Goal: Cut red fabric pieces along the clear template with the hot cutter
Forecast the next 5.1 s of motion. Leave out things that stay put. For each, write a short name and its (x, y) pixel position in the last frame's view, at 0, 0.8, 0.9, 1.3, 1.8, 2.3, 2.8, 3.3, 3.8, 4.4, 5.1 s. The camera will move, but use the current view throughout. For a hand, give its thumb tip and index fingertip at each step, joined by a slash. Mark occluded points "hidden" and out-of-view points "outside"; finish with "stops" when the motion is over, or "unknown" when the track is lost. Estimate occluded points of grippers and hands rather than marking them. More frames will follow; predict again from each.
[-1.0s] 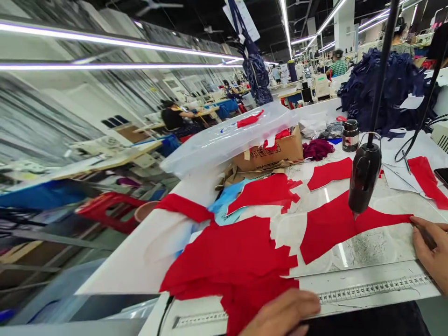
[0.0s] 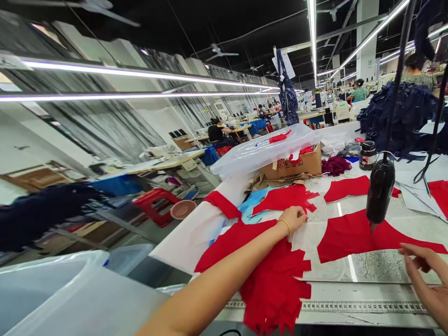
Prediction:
black hot cutter: (380, 191) (380, 191) (380, 191) (380, 191) (380, 191) (380, 191) (380, 191) (398, 184) outside outside outside
sheer red fabric piece: (286, 199) (300, 214) (303, 215) (330, 217) (353, 225) (363, 226) (369, 229) (357, 228) stops
left hand: (310, 214)/(307, 210) (336, 227)/(328, 236) (336, 232)/(328, 229) (314, 222)/(315, 225) (324, 235)/(324, 243) (336, 243)/(339, 247) (346, 249)/(349, 249) (372, 279)/(381, 256) outside/(438, 262) outside/(445, 260) outside/(446, 259)

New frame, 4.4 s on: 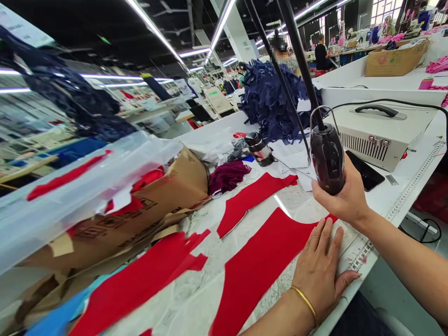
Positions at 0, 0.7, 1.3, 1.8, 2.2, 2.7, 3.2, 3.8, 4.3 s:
black hot cutter: (328, 160) (326, 161) (297, 155) (272, 158) (274, 157) (284, 158) (254, 219) (192, 281) (181, 312)
left hand: (356, 275)/(342, 228) (356, 274)/(342, 227) (302, 289)/(294, 241) (295, 276)/(284, 236) (295, 275)/(285, 237) (265, 289)/(264, 244) outside/(220, 327) outside outside/(229, 333)
right hand: (315, 182)/(327, 175) (314, 183)/(327, 176) (279, 180)/(291, 173) (249, 179)/(263, 174) (247, 181)/(255, 170) (254, 178)/(266, 167) (205, 263)/(215, 241) outside/(124, 319) outside

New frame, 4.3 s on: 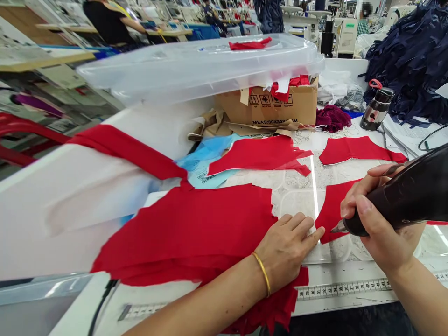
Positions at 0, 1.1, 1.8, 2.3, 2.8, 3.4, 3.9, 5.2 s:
black hot cutter: (406, 194) (395, 180) (397, 181) (393, 134) (398, 141) (406, 152) (393, 159) (423, 133)
right hand: (352, 193)/(366, 183) (340, 187)/(357, 174) (334, 187)/(352, 175) (347, 142)/(361, 138) unknown

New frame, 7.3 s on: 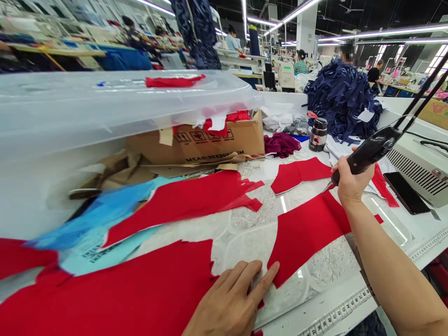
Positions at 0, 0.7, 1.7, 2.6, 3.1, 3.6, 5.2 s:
black hot cutter: (367, 153) (353, 213) (382, 202) (382, 200) (390, 194) (400, 188) (442, 181)
left hand: (240, 294)/(277, 267) (252, 295)/(280, 273) (250, 295)/(280, 274) (252, 293)/(280, 274) (250, 292)/(280, 273) (248, 293)/(279, 275) unknown
right hand: (338, 155)/(351, 155) (295, 233)/(309, 217) (336, 210)/(349, 195) (332, 209)/(344, 197) (345, 203)/(354, 197) (356, 194)/(367, 191) (398, 182)/(410, 179)

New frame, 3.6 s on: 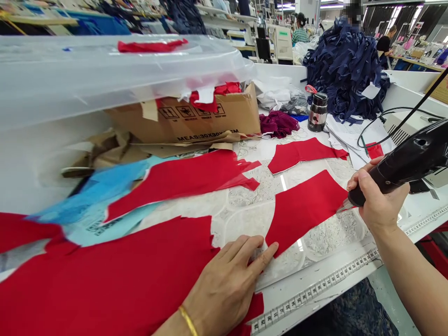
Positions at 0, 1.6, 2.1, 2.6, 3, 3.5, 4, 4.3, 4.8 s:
black hot cutter: (405, 162) outside outside outside outside (447, 144) outside outside (437, 145)
right hand: (356, 170)/(368, 167) (402, 159)/(415, 156) (402, 159)/(415, 161) (407, 162)/(421, 157) (412, 162)/(425, 164) (404, 162)/(415, 163) (401, 162)/(413, 164) (397, 161)/(410, 164) (393, 160)/(404, 163)

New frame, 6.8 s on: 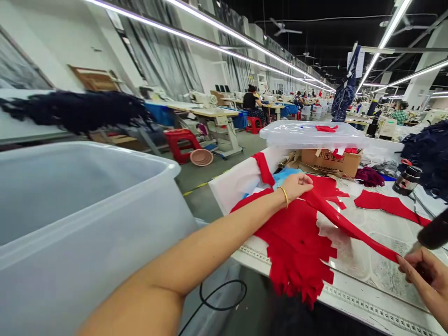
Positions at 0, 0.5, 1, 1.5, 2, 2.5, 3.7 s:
solid red fabric piece: (339, 222) (292, 219) (296, 221) hidden hidden hidden hidden
sheer red fabric piece: (339, 220) (292, 218) (296, 219) hidden hidden hidden hidden
solid red fabric piece: (387, 204) (387, 204) (387, 204) (387, 204) (388, 205) (390, 208) (374, 297)
left hand: (314, 185)/(312, 184) (251, 200)/(258, 197) (291, 205)/(291, 206) (356, 209)/(355, 203) (356, 207)/(354, 200) (355, 221)/(353, 225) (375, 292)/(352, 290)

